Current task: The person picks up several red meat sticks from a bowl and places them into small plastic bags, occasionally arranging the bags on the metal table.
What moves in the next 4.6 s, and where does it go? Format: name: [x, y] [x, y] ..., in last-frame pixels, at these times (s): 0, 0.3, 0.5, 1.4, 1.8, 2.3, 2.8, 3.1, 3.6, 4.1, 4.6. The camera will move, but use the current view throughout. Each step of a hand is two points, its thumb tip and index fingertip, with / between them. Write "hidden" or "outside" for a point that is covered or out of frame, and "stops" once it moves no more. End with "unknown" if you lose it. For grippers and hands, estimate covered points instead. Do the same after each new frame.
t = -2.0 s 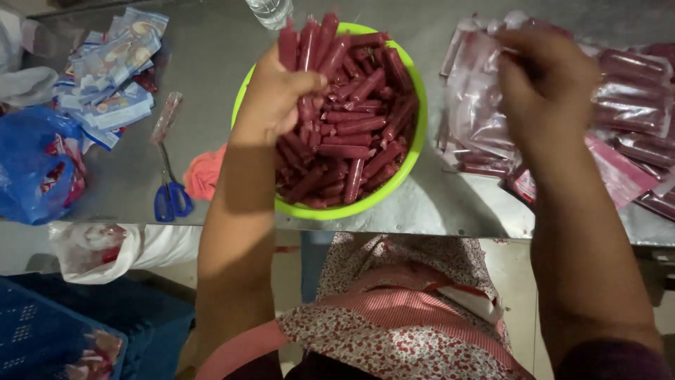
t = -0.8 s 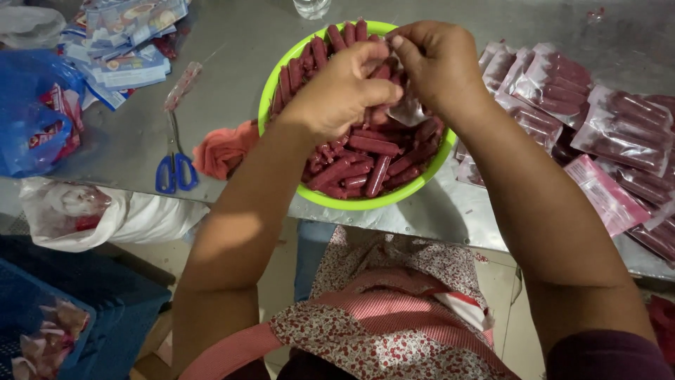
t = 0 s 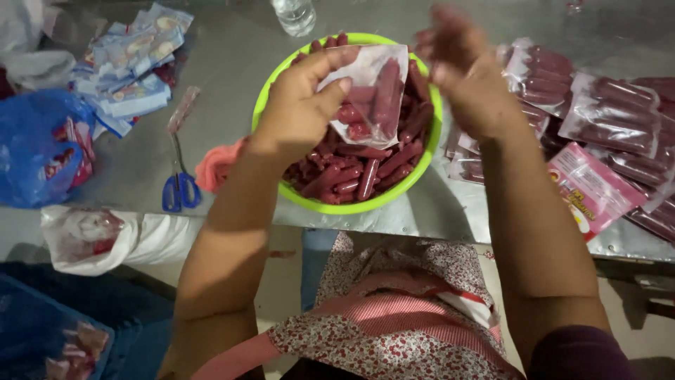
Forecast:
clear-backed pink pouch: [367, 95] [388, 105] [398, 110] [465, 133] [519, 149] [505, 124] [510, 127] stops
clear-backed pink pouch: hidden hidden hidden hidden hidden hidden [569, 201] [576, 202] [621, 217] [522, 212] [482, 234]
bunch of red meat sticks: [371, 103] [395, 111] [405, 114] [462, 139] [518, 151] [507, 126] [514, 129] stops
left hand: [349, 82]/[359, 54] [371, 109]/[383, 63] [381, 113]/[390, 67] [488, 113]/[455, 91] [536, 107]/[528, 117] [503, 97]/[496, 105] [500, 121]/[489, 89] [506, 140]/[508, 114] [523, 195]/[523, 174] [497, 192]/[495, 183] [473, 211]/[469, 210]
right hand: [424, 72]/[429, 22] [433, 118]/[396, 102] [430, 109]/[402, 92] [528, 121]/[473, 105] [565, 170]/[551, 160] [588, 213]/[626, 222] [598, 212]/[596, 232] [607, 216]/[616, 219] outside [533, 234]/[548, 189] [507, 236]/[495, 219]

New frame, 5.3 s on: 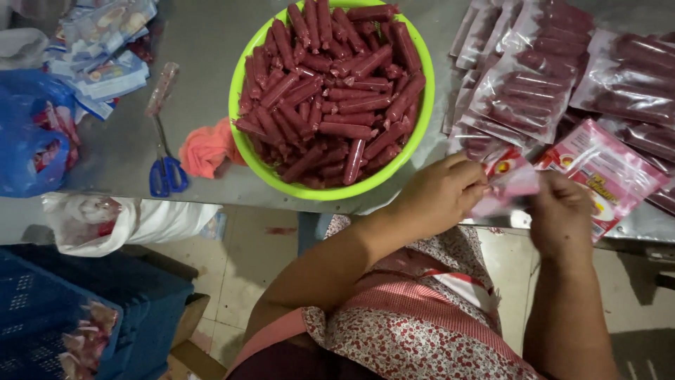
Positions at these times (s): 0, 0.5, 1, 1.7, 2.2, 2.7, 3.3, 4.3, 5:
clear-backed pink pouch: [504, 182] [489, 213] [472, 212] [467, 222] [468, 224] [482, 195] [485, 180] [469, 166] [478, 171]
bunch of red meat sticks: hidden hidden hidden [338, 12] [315, 1] [313, 58] [455, 187] [461, 165] [473, 178]
left hand: [485, 192]/[478, 190] outside [344, 28]/outside [341, 32]/outside [330, 15]/outside [315, 69]/[320, 15] [452, 195]/[482, 161] [462, 180]/[468, 155] [456, 178]/[462, 165]
right hand: [522, 183]/[521, 182] [537, 213]/[526, 193] [516, 209]/[506, 197] [507, 214]/[497, 199] [501, 213]/[490, 197] [514, 172]/[508, 157] [485, 147]/[479, 135] [472, 142]/[465, 138] [533, 174]/[543, 124]

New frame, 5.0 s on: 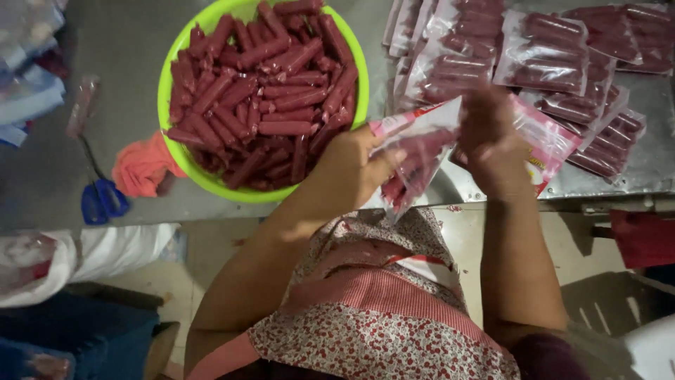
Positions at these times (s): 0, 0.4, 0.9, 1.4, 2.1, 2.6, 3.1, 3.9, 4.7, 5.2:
clear-backed pink pouch: [417, 153] [402, 141] [398, 163] [420, 140] [442, 139] [455, 54] [457, 60] stops
clear-backed pink pouch: hidden hidden hidden hidden hidden hidden [513, 152] [522, 171] [445, 179] [435, 198]
bunch of red meat sticks: [413, 160] [401, 146] [403, 166] [426, 142] [441, 142] [458, 57] stops
left hand: [396, 162]/[401, 150] [374, 148]/[389, 119] [387, 139]/[401, 118] [412, 160]/[394, 126] [445, 116]/[444, 117] [431, 51]/[421, 12] [439, 116]/[438, 95] [439, 157]/[445, 141] [439, 167]/[432, 152] [436, 192]/[433, 180]
right hand: [467, 150]/[470, 102] [405, 159]/[394, 143] [407, 162]/[394, 144] [427, 146]/[416, 125] [467, 146]/[431, 120] [520, 166]/[545, 147] [532, 164]/[542, 177] [549, 179]/[553, 194] [458, 205]/[469, 175] [453, 205]/[445, 193]

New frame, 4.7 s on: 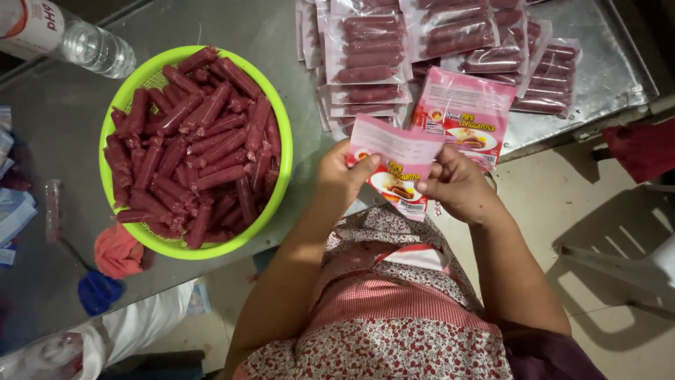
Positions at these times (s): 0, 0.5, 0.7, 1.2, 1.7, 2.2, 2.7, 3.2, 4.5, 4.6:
clear-backed pink pouch: [393, 167] [388, 189] [384, 184] [393, 167] [396, 168] [392, 175] [406, 131] [263, 97] [261, 94] [261, 92]
bunch of red meat sticks: hidden hidden hidden hidden hidden [218, 118] [189, 107] [216, 170] [246, 118] [243, 111]
left hand: [382, 158]/[373, 146] [383, 185]/[380, 173] [374, 171]/[363, 139] [379, 170]/[376, 163] [282, 161]/[278, 127] [226, 145]/[223, 90] [199, 130]/[183, 92] [205, 188]/[219, 129] [240, 123]/[242, 78] [246, 118]/[245, 80]
right hand: [416, 188]/[416, 155] [409, 190]/[399, 180] [398, 187]/[401, 184] [403, 146]/[405, 161] [415, 147]/[412, 140] [412, 156]/[407, 147] [430, 108]/[435, 96] [268, 78]/[248, 71] [244, 67]/[243, 79] [247, 69]/[243, 75]

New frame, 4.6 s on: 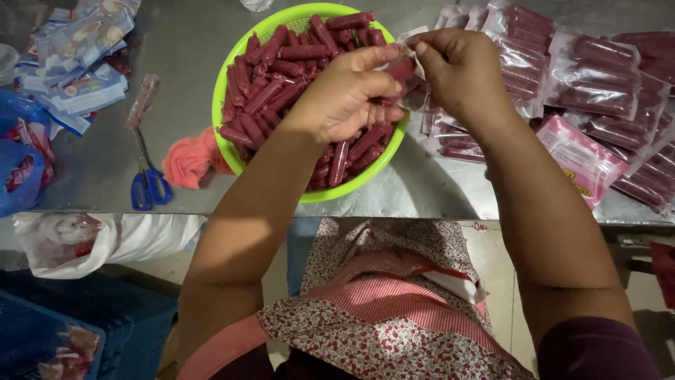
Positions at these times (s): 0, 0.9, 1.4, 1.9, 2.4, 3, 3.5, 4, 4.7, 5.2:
clear-backed pink pouch: [413, 72] [437, 74] [434, 101] [424, 112] [412, 128] [425, 155] [430, 147] [440, 154] [450, 167] [481, 75]
bunch of red meat sticks: [392, 82] [416, 64] [420, 105] [424, 112] [412, 137] [421, 161] [432, 153] [439, 158] [448, 171] [484, 82]
left hand: [399, 89]/[404, 56] [414, 79]/[411, 58] [426, 100]/[444, 74] [433, 109]/[457, 76] [420, 139]/[438, 104] [438, 138]/[461, 131] [441, 112]/[425, 84] [453, 126]/[455, 130] [492, 149]/[483, 151] [517, 42]/[517, 50]
right hand: [415, 46]/[405, 50] [448, 35]/[436, 40] [458, 73]/[450, 53] [459, 124]/[437, 106] [459, 135]/[434, 110] [466, 147]/[444, 128] [513, 143]/[457, 115] [496, 152]/[467, 130] [524, 155]/[475, 140] [566, 202]/[564, 184]

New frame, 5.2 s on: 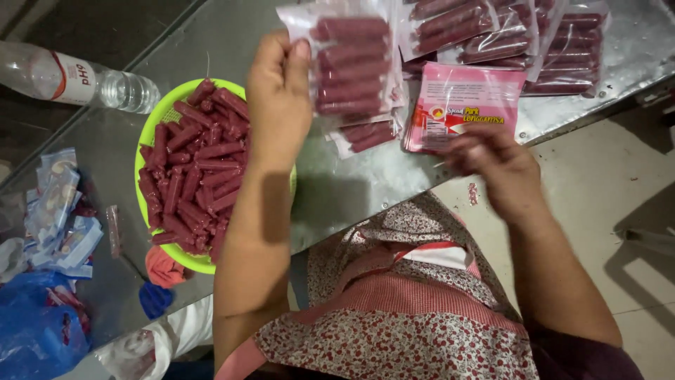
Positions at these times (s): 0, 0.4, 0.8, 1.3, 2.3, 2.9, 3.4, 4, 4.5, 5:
clear-backed pink pouch: [343, 61] [369, 92] [358, 133] [381, 123] [376, 109] [376, 109] [376, 109] hidden hidden hidden
bunch of red meat sticks: [350, 65] [374, 98] [363, 139] [384, 129] [376, 111] [376, 111] [376, 111] hidden hidden hidden
stack of pink printed pouches: [466, 108] [464, 113] [455, 122] [520, 132] [472, 170] [393, 214] [392, 227] [385, 240] [252, 292] [197, 268]
green colander of meat sticks: [214, 175] [214, 175] [214, 175] [214, 175] [214, 175] [214, 175] [222, 162] [214, 158] stops
orange cloth: [164, 266] [164, 266] [164, 266] [164, 266] [164, 266] [164, 266] [164, 266] [177, 252] [88, 281] [86, 300]
left hand: [302, 50]/[311, 55] [338, 80]/[339, 90] [325, 133]/[333, 141] [343, 124]/[356, 124] [362, 230]/[363, 215] [139, 266]/[144, 259] [175, 220]/[164, 210] [189, 247]/[160, 245] [87, 283]/[56, 291] [188, 292]/[185, 290]
right hand: [468, 147]/[462, 127] [504, 112]/[522, 87] [465, 117]/[485, 103] [549, 132]/[566, 120] [492, 164]/[489, 145] [402, 197]/[394, 180] [399, 207]/[392, 192] [390, 221]/[386, 211] [246, 272]/[247, 258] [211, 268]/[202, 232]

